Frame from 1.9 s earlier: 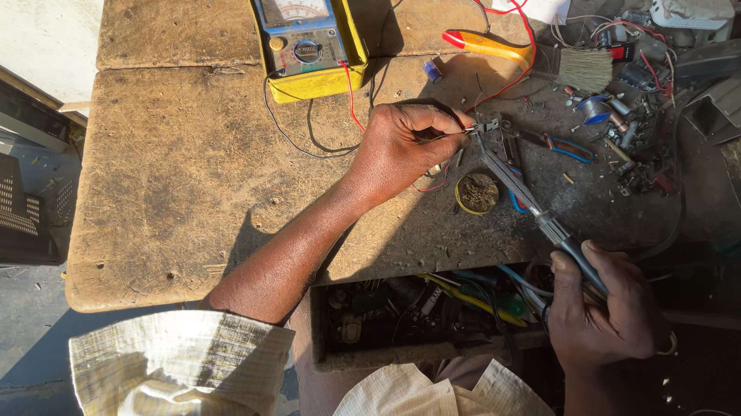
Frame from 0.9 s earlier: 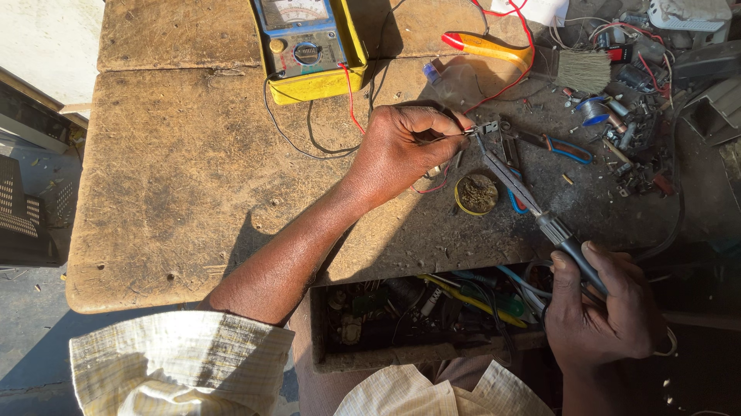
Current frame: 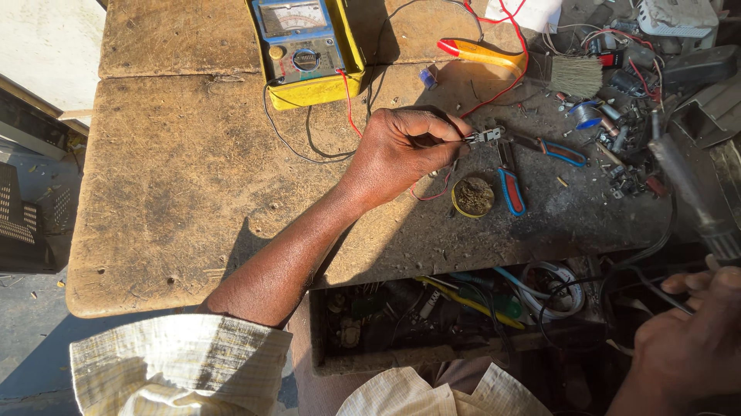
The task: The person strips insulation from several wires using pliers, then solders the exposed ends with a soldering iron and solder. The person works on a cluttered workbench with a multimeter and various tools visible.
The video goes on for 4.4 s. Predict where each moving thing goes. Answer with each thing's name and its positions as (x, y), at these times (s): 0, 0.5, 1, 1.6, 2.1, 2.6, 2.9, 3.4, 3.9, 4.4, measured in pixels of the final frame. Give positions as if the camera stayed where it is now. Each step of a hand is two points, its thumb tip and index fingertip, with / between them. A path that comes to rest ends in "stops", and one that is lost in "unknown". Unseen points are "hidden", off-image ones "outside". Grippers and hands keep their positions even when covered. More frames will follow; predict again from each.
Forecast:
soldering iron: (716, 231) (737, 215) outside (708, 175) stops
small transistor with thin wires: (478, 136) (471, 142) (460, 143) (486, 150) (483, 164) (483, 179) (484, 179) (492, 166) (485, 157) (486, 149)
left hand: (455, 151)/(460, 146) (448, 150)/(455, 146) (438, 150)/(446, 147) (462, 162)/(462, 161) (462, 176)/(463, 172) (467, 192)/(472, 185) (462, 193)/(475, 181) (461, 158)/(468, 149) (436, 121)/(445, 79) (435, 116)/(427, 76)

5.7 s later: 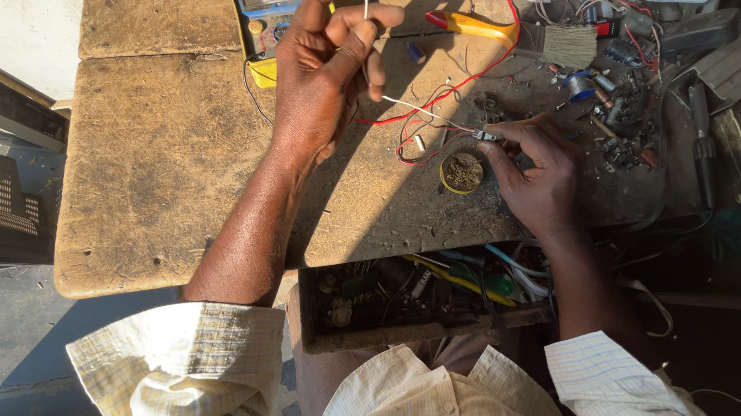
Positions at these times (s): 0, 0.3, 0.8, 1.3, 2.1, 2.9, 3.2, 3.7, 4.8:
left hand: (367, 34)/outside (404, 74)/(418, 57) (438, 119)/(446, 113) (443, 136)/(445, 133) (446, 139)/(446, 132) (439, 134)/(448, 132) (439, 132)/(448, 129) stops
right hand: (484, 145)/(491, 128) (483, 145)/(488, 128) (490, 133)/(497, 117) (472, 130)/(477, 111) (467, 141)/(470, 130) (475, 131)/(481, 115) (477, 130)/(483, 114) (480, 128)/(484, 115) (483, 128)/(487, 114)

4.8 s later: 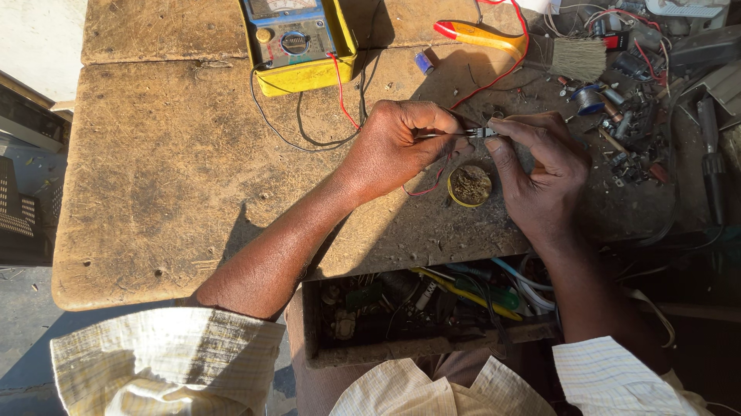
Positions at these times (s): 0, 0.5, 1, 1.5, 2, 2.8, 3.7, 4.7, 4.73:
soldering iron: (713, 162) (713, 162) (715, 147) (712, 163) outside (592, 223) (568, 227) (546, 236) (546, 236)
small transistor with thin wires: (474, 133) (473, 134) (456, 130) (473, 130) (478, 133) stops
left hand: (449, 139)/(458, 135) (448, 143)/(455, 140) (433, 135)/(438, 137) (449, 138)/(453, 135) (457, 147)/(459, 140) (462, 149)/(459, 140) (457, 149)/(458, 139) stops
right hand: (491, 139)/(495, 125) (492, 142)/(499, 121) (680, 140)/outside (708, 207)/(722, 211) outside (614, 247)/(642, 241) (592, 253)/(618, 245) (559, 261)/(592, 254) (559, 260)/(592, 254)

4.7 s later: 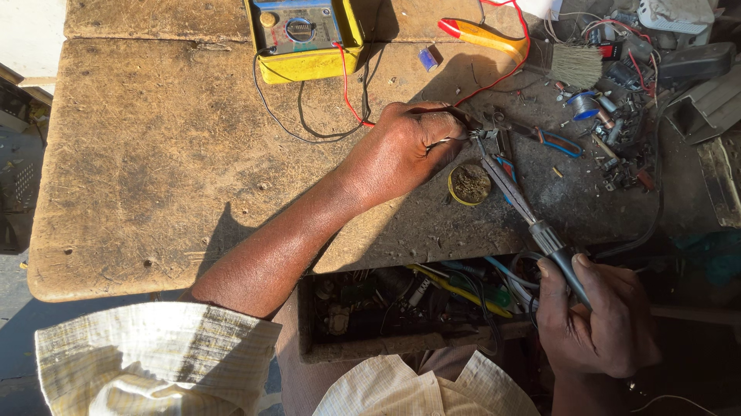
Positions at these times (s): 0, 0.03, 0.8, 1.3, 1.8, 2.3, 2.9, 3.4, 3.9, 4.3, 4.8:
soldering iron: (543, 236) (543, 236) (544, 236) (622, 246) (583, 253) (596, 253) outside (692, 177) stops
small transistor with thin wires: (477, 134) (477, 135) (477, 136) (481, 139) (482, 140) (481, 143) (464, 146) (474, 145) (473, 149) (472, 154) (479, 135)
left hand: (456, 146)/(453, 138) (456, 146)/(452, 138) (454, 150)/(452, 140) (460, 152)/(460, 146) (465, 153)/(460, 145) (462, 153)/(458, 148) (447, 155)/(443, 152) (458, 155)/(453, 149) (455, 157)/(458, 152) (454, 162)/(460, 151) (437, 123)/(445, 110)
right hand: (551, 260)/(583, 254) (551, 260)/(583, 254) (557, 263)/(587, 256) (640, 293)/(661, 284) (609, 283)/(633, 276) (622, 287)/(644, 279) outside (694, 203)/(718, 194) (481, 168)/(499, 131) (477, 161)/(486, 142) (490, 149)/(501, 128)

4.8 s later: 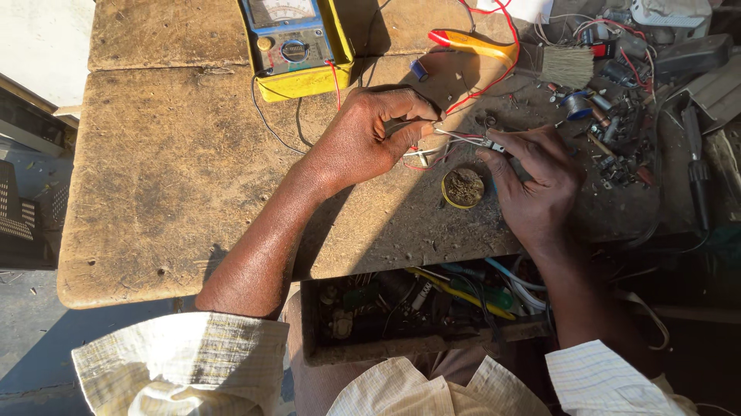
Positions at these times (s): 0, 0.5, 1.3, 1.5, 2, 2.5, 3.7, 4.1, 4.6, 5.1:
small transistor with thin wires: (472, 140) (474, 127) (447, 142) (446, 150) (445, 158) (449, 144) (419, 159) (417, 161) (438, 152) (429, 144)
wire-stripping pliers with blue and red handles: (498, 129) (498, 129) (498, 129) (498, 129) (498, 129) (498, 129) (512, 147) (560, 147) (329, 262) (450, 183)
left hand: (431, 130)/(438, 118) (414, 106)/(401, 98) (423, 114)/(431, 78) (434, 114)/(451, 87) (437, 110)/(448, 77) (442, 103)/(461, 69) (424, 88)/(437, 91) (424, 81)/(430, 96) (436, 105)/(448, 99) (437, 102)/(447, 96)
right hand: (485, 152)/(494, 132) (493, 143)/(502, 124) (459, 160)/(465, 142) (448, 166)/(454, 149) (460, 153)/(475, 122) (462, 121)/(461, 116) (520, 163)/(539, 162) (561, 159)/(574, 144) (357, 261)/(363, 247) (469, 180)/(450, 157)

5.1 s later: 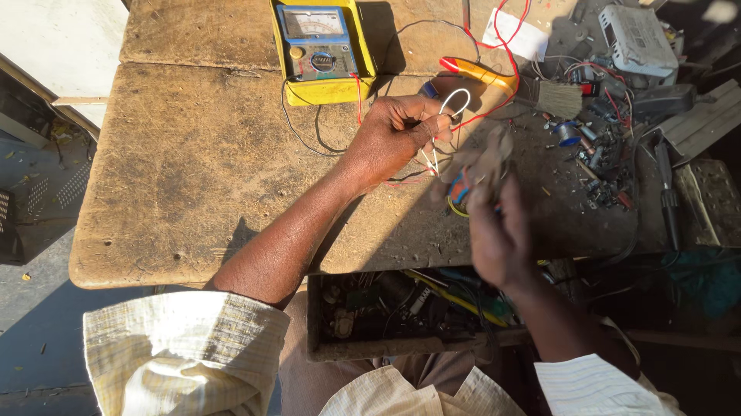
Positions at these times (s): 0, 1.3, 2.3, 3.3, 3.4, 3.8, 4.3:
small transistor with thin wires: (434, 158) (447, 154) (438, 167) (435, 170) (435, 172) (434, 173) (417, 157)
wire-stripping pliers with blue and red handles: (486, 173) (504, 144) (499, 163) (495, 167) (494, 167) (502, 156) (521, 89)
left hand: (444, 121)/(453, 116) (448, 123)/(459, 102) (458, 150)/(469, 133) (457, 153)/(468, 142) (457, 154)/(468, 142) (454, 152)/(467, 136) (432, 121)/(433, 109)
right hand: (476, 189)/(459, 168) (472, 165)/(485, 157) (476, 193)/(479, 180) (473, 198)/(473, 189) (472, 198)/(474, 190) (473, 186)/(484, 183) (473, 104)/(487, 95)

